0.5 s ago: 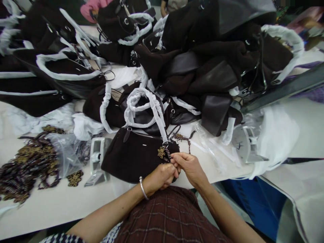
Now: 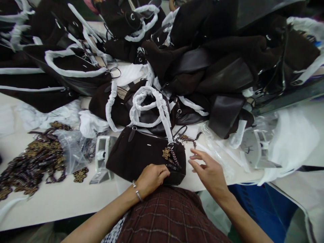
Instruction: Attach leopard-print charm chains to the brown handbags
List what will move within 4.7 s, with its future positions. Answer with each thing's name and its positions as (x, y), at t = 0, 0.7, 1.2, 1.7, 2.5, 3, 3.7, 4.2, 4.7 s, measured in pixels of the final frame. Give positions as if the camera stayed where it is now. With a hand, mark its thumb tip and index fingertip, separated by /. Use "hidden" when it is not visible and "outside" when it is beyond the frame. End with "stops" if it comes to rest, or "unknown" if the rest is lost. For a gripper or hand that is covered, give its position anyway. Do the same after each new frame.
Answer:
leopard-print charm chain: (171, 157) (171, 154) (165, 155) (165, 155) (163, 152) (165, 156) (166, 153) (165, 150) (166, 149)
left hand: (169, 172)/(168, 179) (168, 152)/(168, 146) (166, 151)/(167, 150) (166, 152)/(167, 152) (166, 152)/(167, 151) (165, 151)/(168, 153) (166, 148)/(167, 150) (159, 136)/(158, 140) (167, 140)/(168, 142)
right hand: (188, 161)/(189, 150) (178, 151)/(178, 154) (172, 159)/(171, 162) (176, 153)/(176, 156) (173, 153)/(173, 156) (172, 153)/(171, 156) (172, 150)/(170, 150) (175, 144)/(174, 144) (172, 142)/(172, 145)

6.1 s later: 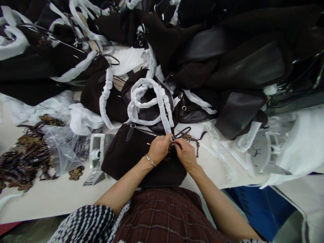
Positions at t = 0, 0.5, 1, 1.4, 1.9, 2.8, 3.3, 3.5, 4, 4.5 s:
leopard-print charm chain: (170, 150) (169, 153) (171, 155) (167, 157) (164, 156) (167, 154) stops
left hand: (169, 142)/(173, 139) (171, 144)/(174, 142) (174, 150)/(174, 151) (168, 145)/(168, 150) (167, 144)/(166, 148) (175, 142)/(180, 141) (170, 139)/(172, 139) (167, 142)/(168, 142) stops
right hand: (175, 144)/(172, 143) (176, 147)/(174, 143) (176, 151)/(178, 150) (174, 143)/(171, 144) (169, 140)/(169, 141) (177, 146)/(176, 146) (183, 143)/(181, 144) (179, 143)/(179, 141) (177, 141)/(173, 142) (179, 140)/(175, 142)

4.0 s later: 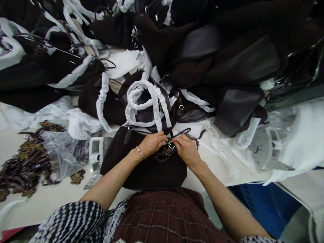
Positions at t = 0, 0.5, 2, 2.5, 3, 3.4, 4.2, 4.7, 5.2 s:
left hand: (166, 142)/(168, 142) (167, 142)/(166, 143) (170, 148)/(173, 147) (171, 147)/(172, 146) (169, 148)/(168, 150) (168, 150)/(167, 150) (166, 150)/(168, 150) (165, 146)/(164, 149) (163, 145)/(163, 148)
right hand: (175, 141)/(171, 142) (177, 140)/(173, 142) (177, 147)/(177, 148) (180, 146)/(183, 141) (175, 151)/(178, 148) (176, 148)/(176, 145) (171, 142)/(170, 148) (171, 143)/(169, 145) (167, 138)/(170, 144)

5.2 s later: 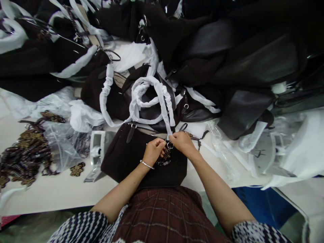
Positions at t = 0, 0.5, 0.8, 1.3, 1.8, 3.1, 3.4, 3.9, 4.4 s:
left hand: (166, 143)/(166, 145) (165, 143)/(166, 147) (165, 144)/(166, 149) (167, 145)/(168, 150) (169, 144)/(170, 148) (167, 141)/(168, 145) (169, 140)/(170, 144) (169, 141)/(171, 144) (170, 151)/(169, 152)
right hand: (171, 136)/(173, 142) (170, 136)/(176, 143) (170, 136)/(176, 144) (172, 137)/(177, 145) (174, 143)/(172, 143) (174, 143)/(172, 142) (178, 142)/(174, 139) (179, 144)/(174, 140) (176, 151)/(174, 150)

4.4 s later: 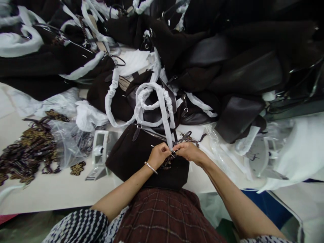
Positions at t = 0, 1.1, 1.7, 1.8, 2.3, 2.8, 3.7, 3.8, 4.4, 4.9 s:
leopard-print charm chain: (169, 161) (174, 164) (176, 161) (177, 161) (175, 162) (172, 161) (172, 161) (172, 161) (170, 162) (169, 162)
left hand: (170, 152)/(169, 153) (175, 156)/(173, 157) (173, 152)/(173, 154) (174, 153)/(174, 155) (175, 152)/(174, 155) (174, 152)/(172, 153) (171, 153)/(172, 155) (170, 153)/(171, 155) (172, 153)/(171, 155) (174, 153)/(170, 153)
right hand: (176, 152)/(173, 151) (178, 155)/(176, 154) (178, 151)/(179, 154) (178, 151)/(178, 153) (178, 152)/(176, 151) (179, 150)/(177, 148) (176, 153)/(175, 153) (176, 153)/(175, 153) (176, 152)/(174, 152) (176, 151)/(173, 149)

